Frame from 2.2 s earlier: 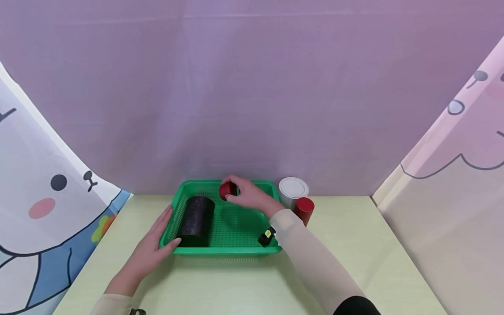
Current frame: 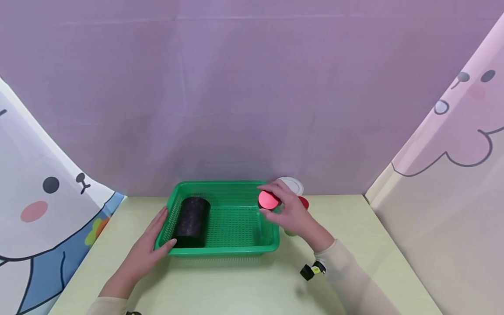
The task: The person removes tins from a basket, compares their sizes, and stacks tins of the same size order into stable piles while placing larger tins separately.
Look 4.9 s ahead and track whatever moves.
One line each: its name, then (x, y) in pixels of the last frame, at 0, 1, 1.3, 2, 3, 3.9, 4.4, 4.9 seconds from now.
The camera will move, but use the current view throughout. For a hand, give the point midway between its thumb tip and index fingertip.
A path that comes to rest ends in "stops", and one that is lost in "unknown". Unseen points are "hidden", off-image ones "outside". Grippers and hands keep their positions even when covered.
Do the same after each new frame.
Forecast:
small red tin: (269, 200) (294, 197) (299, 195) stops
right hand: (257, 201) (288, 196) (294, 194) (298, 195) (298, 196) (301, 195) (302, 192) (271, 199)

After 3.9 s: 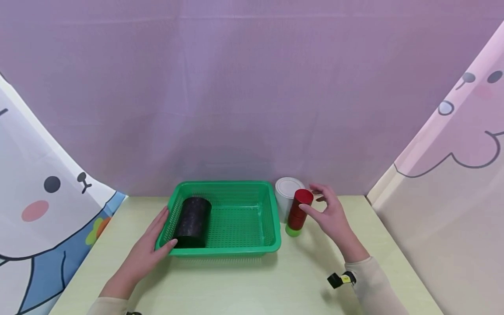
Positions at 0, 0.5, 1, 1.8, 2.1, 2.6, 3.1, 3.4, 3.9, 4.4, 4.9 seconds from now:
right hand: (303, 196) (304, 193) (273, 200) (222, 201) (212, 199) (203, 198) (200, 201) (198, 204) (193, 209) (191, 211) (188, 212)

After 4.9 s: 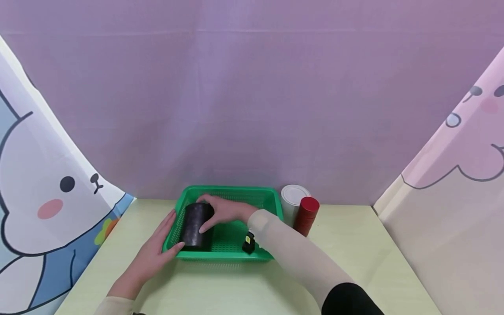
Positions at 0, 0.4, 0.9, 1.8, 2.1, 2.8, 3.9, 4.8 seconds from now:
large black tin: (197, 227) (196, 226) (195, 225) (194, 226) (194, 226) (194, 225) (195, 225) (214, 211)
right hand: (195, 215) (193, 216) (193, 215) (191, 215) (189, 212) (183, 215) (187, 214) (211, 201)

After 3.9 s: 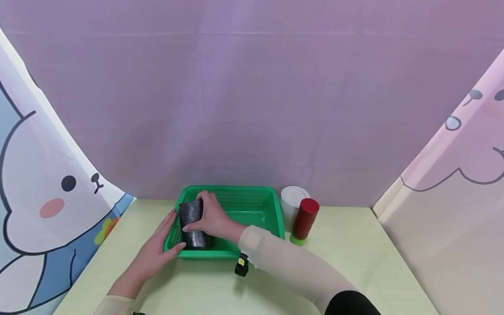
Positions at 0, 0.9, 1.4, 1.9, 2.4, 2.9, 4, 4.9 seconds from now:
large black tin: (194, 225) (214, 211) (235, 220) (259, 231) (283, 234) (303, 236) (335, 232) (352, 218)
right hand: (187, 214) (211, 201) (236, 212) (263, 226) (288, 233) (310, 236) (345, 231) (362, 220)

